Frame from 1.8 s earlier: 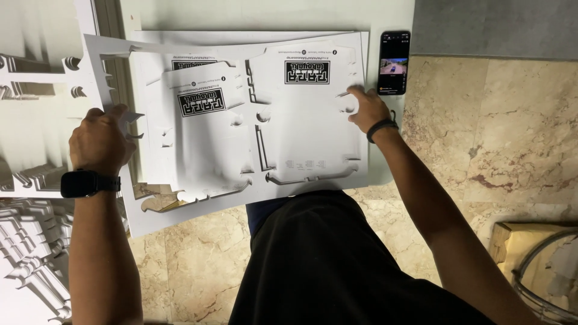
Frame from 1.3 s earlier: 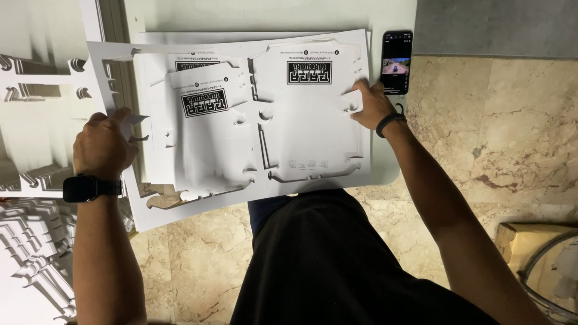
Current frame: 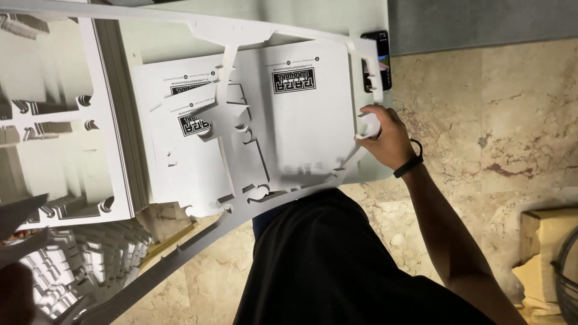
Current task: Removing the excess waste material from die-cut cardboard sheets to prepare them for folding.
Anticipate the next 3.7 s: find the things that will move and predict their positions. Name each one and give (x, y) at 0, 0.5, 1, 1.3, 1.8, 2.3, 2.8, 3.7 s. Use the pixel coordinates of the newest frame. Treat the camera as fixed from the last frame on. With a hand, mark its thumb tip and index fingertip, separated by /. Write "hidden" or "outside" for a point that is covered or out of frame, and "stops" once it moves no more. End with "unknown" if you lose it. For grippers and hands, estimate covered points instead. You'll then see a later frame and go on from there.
white cardboard waste frame: (233, 126) (220, 123) (86, 190) (6, 238) outside outside outside outside
right hand: (361, 140)/(362, 109) (375, 133)/(393, 108) (330, 121)/(335, 91) (252, 59)/(266, 67) outside outside outside (19, 9)/outside

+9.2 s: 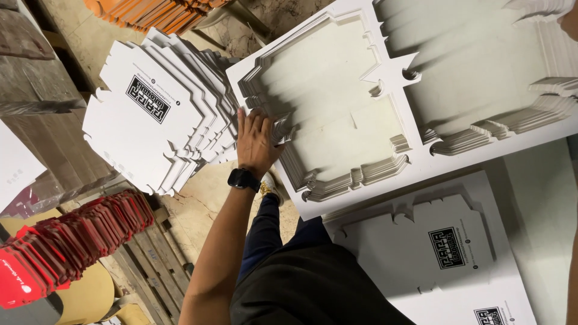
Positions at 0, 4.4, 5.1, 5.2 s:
left hand: (282, 148)/(275, 120) (294, 138)/(284, 118) (266, 194)/(262, 158) (248, 209)/(245, 180)

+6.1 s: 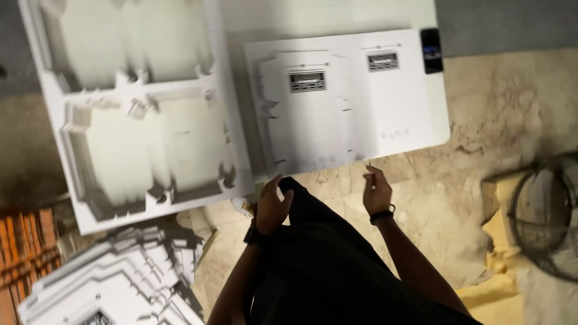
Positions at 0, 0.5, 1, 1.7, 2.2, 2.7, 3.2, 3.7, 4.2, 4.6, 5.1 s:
white die-cut box blanks: (307, 110) (303, 111) (310, 112) (193, 324) outside outside outside outside outside outside hidden
left hand: (291, 191)/(281, 176) (282, 154)/(272, 152) (315, 120)/(299, 127) outside outside outside (284, 176)/(274, 167) (260, 162)/(257, 160) (234, 156)/(217, 157) (244, 155)/(219, 151) (269, 162)/(252, 159)
right hand: (366, 178)/(365, 167) (359, 148)/(367, 137) (350, 145)/(347, 140) (348, 127)/(343, 125) (330, 159)/(325, 154) (362, 166)/(358, 159) (391, 156)/(391, 149) (440, 125)/(442, 119) (429, 130)/(432, 124) (426, 138)/(431, 131) (417, 143)/(426, 133)

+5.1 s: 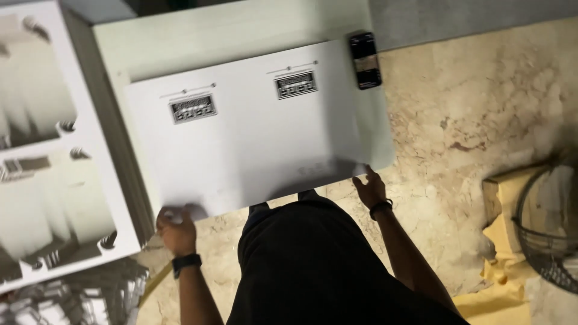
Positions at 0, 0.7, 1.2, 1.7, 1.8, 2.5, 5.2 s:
left hand: (185, 208)/(163, 208) (173, 212)/(159, 218) (186, 215)/(171, 215) (182, 216)/(169, 214) (181, 218)/(170, 215) (182, 216)/(168, 216) (163, 218)/(155, 214)

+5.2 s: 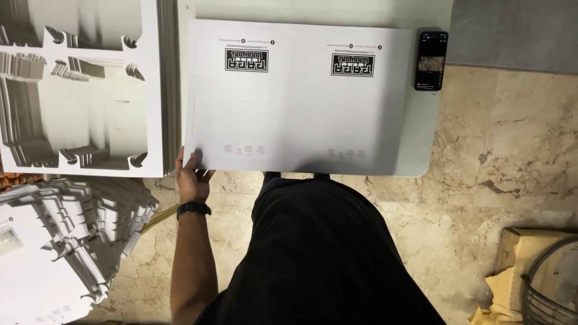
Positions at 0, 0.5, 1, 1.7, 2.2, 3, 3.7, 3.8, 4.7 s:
white printed die-cut cardboard sheet: (296, 97) (298, 96) (293, 98) (294, 99) (292, 106) (317, 140) (307, 90) (305, 98) (298, 111)
left hand: (192, 153)/(185, 147) (199, 154)/(187, 149) (196, 159)/(196, 158) (197, 160)/(194, 164) (202, 151)/(199, 148) (243, 219)/(230, 210) (239, 212)/(220, 207) (245, 201)/(225, 195) (255, 151)/(249, 156)

